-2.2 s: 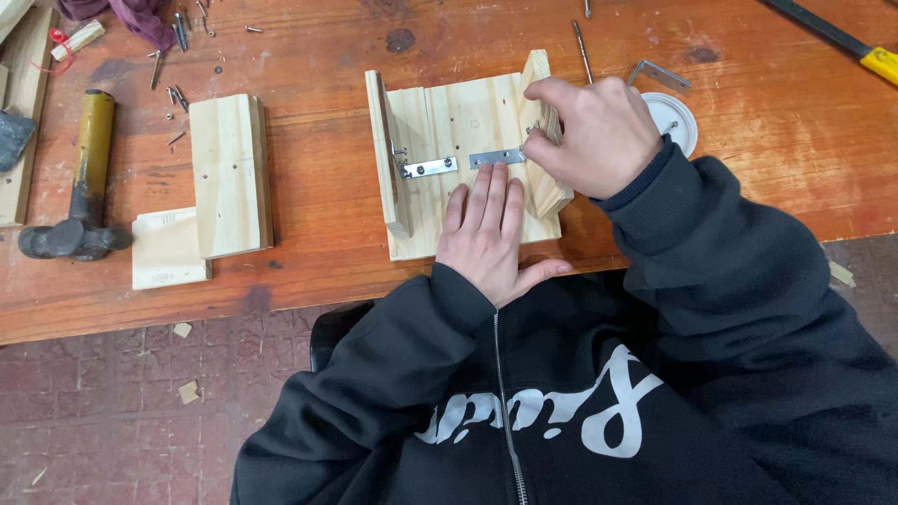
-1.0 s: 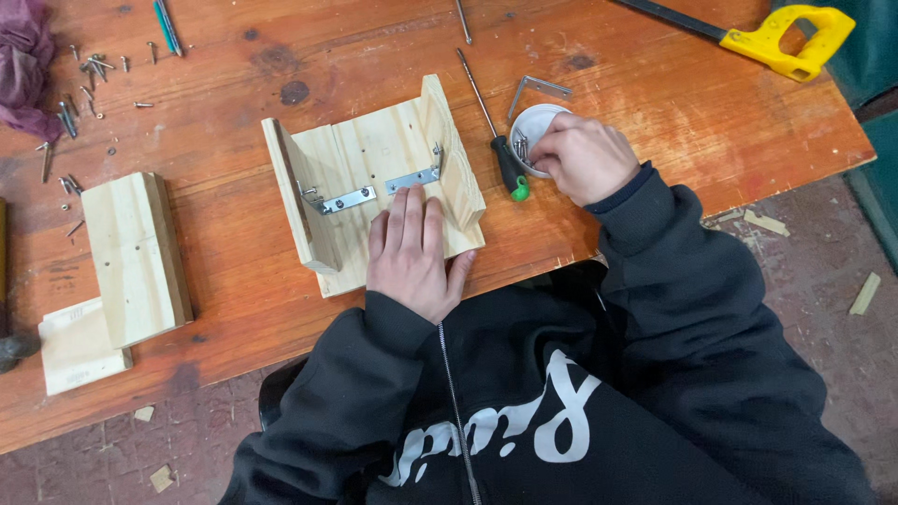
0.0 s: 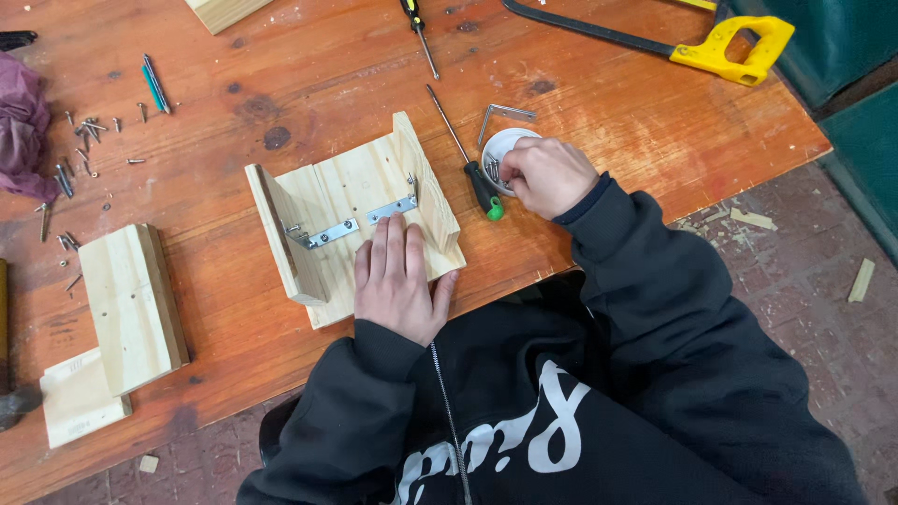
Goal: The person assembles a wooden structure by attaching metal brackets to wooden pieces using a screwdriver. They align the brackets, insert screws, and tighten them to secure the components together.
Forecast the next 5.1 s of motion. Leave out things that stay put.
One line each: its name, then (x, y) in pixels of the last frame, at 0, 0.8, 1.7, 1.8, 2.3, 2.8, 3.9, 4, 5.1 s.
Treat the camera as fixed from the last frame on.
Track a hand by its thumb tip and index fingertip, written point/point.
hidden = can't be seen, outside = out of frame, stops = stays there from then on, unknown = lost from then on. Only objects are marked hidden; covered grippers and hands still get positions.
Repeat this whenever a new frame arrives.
right hand: (515, 181)/(510, 180) (518, 176)/(511, 165) (394, 179)/(396, 194) (404, 176)/(408, 196) (403, 178)/(405, 184) (399, 188)/(407, 186) (400, 181)/(407, 183) stops

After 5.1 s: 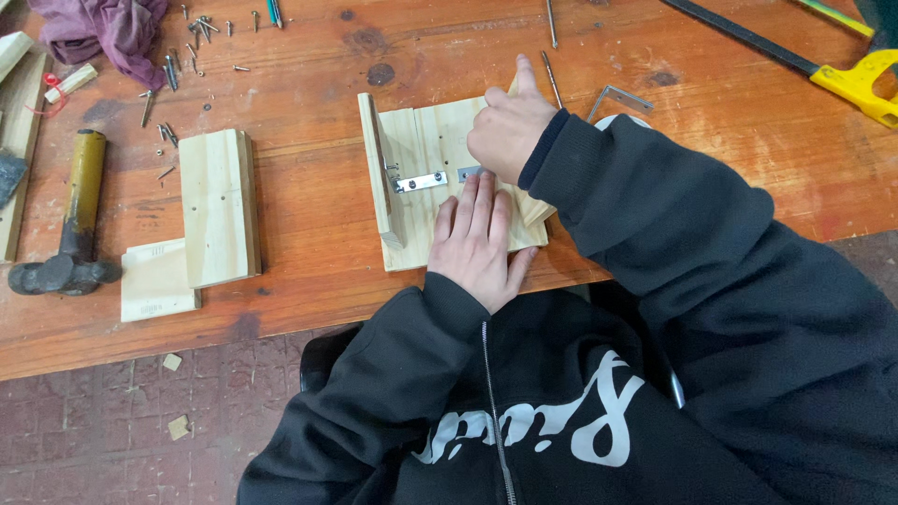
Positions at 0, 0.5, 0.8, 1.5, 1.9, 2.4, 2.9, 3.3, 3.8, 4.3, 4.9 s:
screwdriver with black and green handle: (554, 87) (554, 87) (574, 135) (744, 70) (606, 82) (599, 86) (576, 76) (564, 75) (568, 80) (569, 78) (552, 76)
right hand: (502, 144)/(501, 154) (582, 113)/(597, 117) (567, 194)/(590, 162) (837, 50)/(817, 26) (625, 32)/(629, 19) (613, 30)/(619, 29) (570, 58)/outside (542, 76)/(597, 2) (578, 63)/outside (579, 70)/outside (532, 77)/(598, 9)

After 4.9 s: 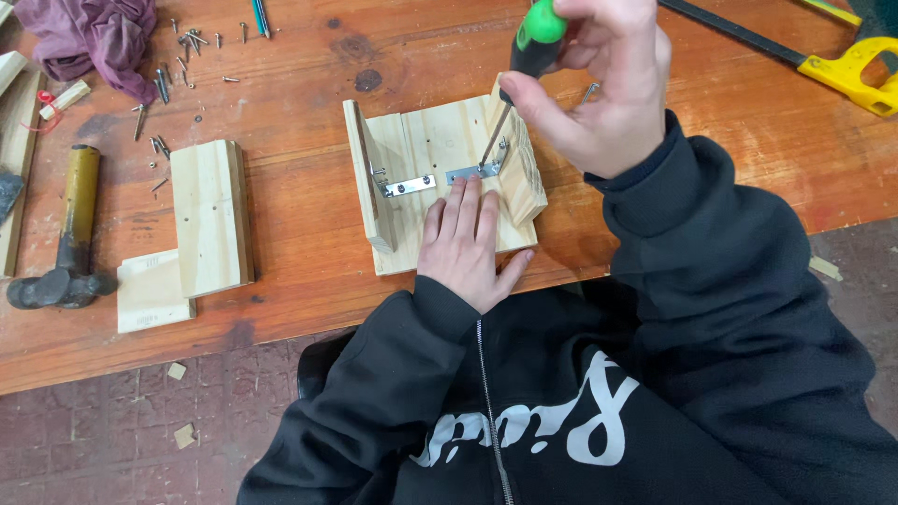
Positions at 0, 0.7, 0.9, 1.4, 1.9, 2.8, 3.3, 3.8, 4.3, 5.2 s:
screwdriver with black and green handle: (515, 80) (513, 88) (512, 87) (503, 96) (517, 93) (507, 104) (510, 102) (512, 97) (512, 95) (506, 103)
right hand: (504, 80)/(562, 12) (531, 71)/(557, 12) (503, 73)/(551, 24) (522, 76)/(528, 27) (499, 80)/(561, 15) (530, 96)/(553, 41) (516, 87)/(559, 39) (512, 89)/(555, 32) (533, 75)/(555, 23) (526, 79)/(544, 29)

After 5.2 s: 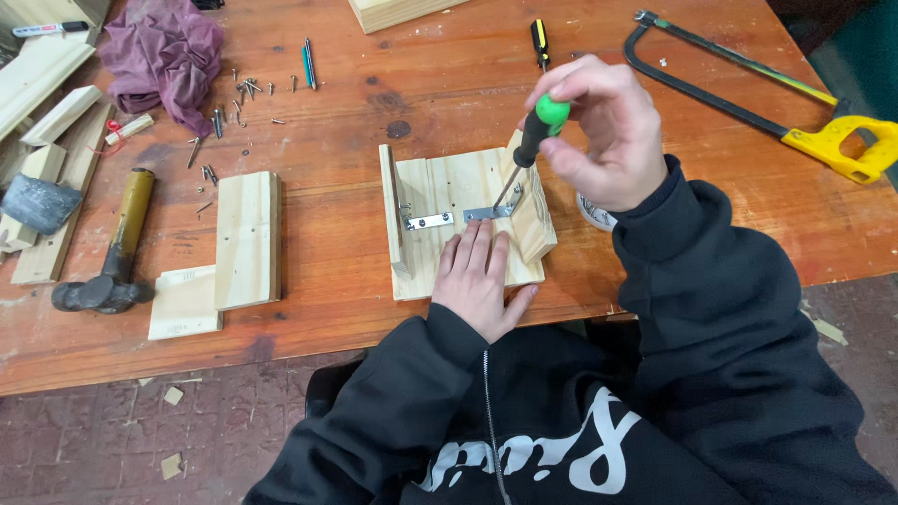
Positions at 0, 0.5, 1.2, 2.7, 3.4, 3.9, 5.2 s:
screwdriver with black and green handle: (525, 154) (523, 152) (525, 144) (512, 152) (528, 147) (524, 154) (589, 197)
right hand: (543, 136)/(559, 99) (522, 137)/(556, 92) (519, 126)/(563, 83) (517, 150)/(527, 92) (523, 128)/(564, 81) (530, 130)/(561, 98) (592, 230)/(622, 241)

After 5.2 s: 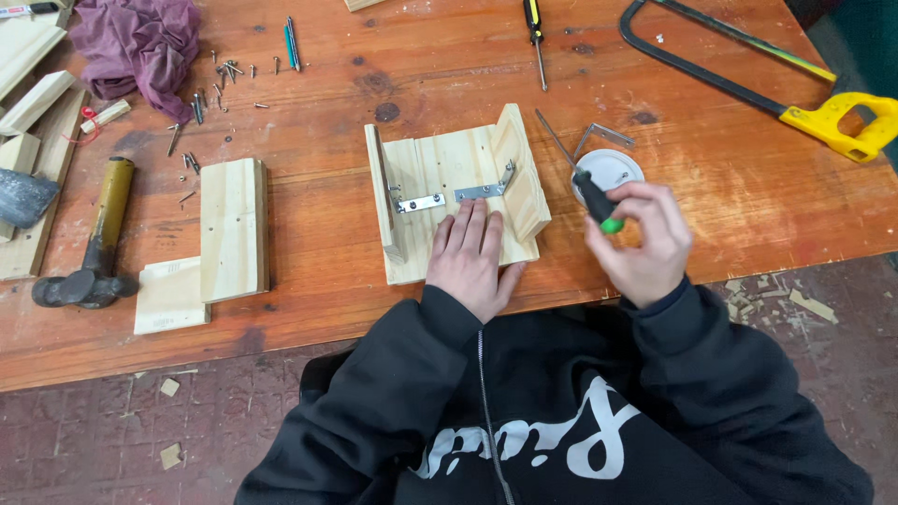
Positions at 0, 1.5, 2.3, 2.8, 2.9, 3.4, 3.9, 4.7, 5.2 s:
screwdriver with black and green handle: (582, 178) (558, 193) stops
small silver screw: hidden hidden (532, 257) (514, 251) (514, 252) (537, 235) hidden hidden hidden
left hand: (525, 261)/(497, 214) (537, 264)/(507, 212) (517, 265)/(511, 237) (507, 250)/(508, 246) (503, 248)/(507, 247) (504, 249)/(485, 228) (527, 261)/(479, 212) stops
right hand: (585, 212)/(616, 223) (587, 192)/(590, 187) (540, 255)/(538, 255) (512, 251)/(517, 238) (508, 255)/(516, 241) (535, 233)/(530, 229) (475, 179)/(477, 176) (476, 193)/(471, 195) (469, 196)/(473, 182)

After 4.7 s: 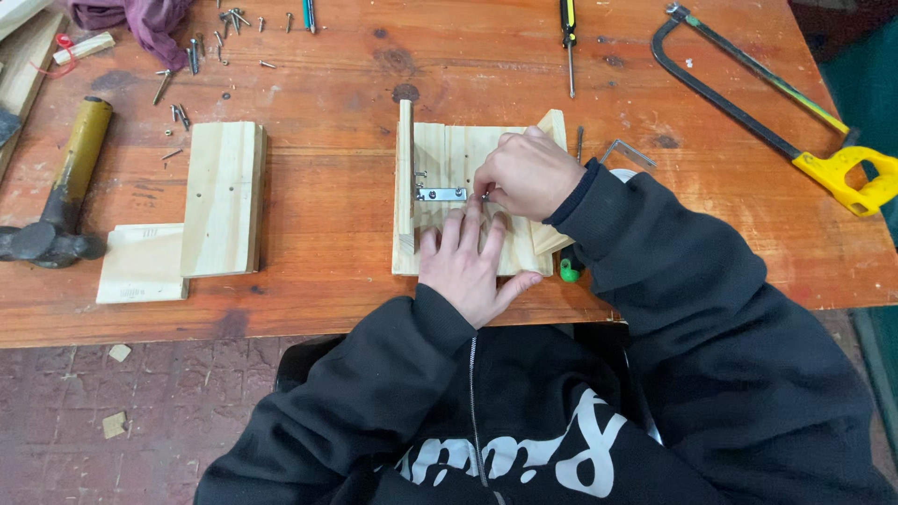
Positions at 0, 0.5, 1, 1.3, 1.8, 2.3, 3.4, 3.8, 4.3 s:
screwdriver with black and green handle: (571, 261) (571, 261) (571, 261) (580, 210) (571, 205) (666, 178) (555, 114) (568, 107) (560, 107)
right hand: (492, 196)/(487, 197) (485, 198)/(492, 183) (584, 230)/(597, 195) (552, 264)/(577, 222) (554, 258)/(566, 233) (727, 194)/(722, 172) (585, 62)/(566, 24) (594, 54)/(570, 15) (582, 64)/(556, 17)

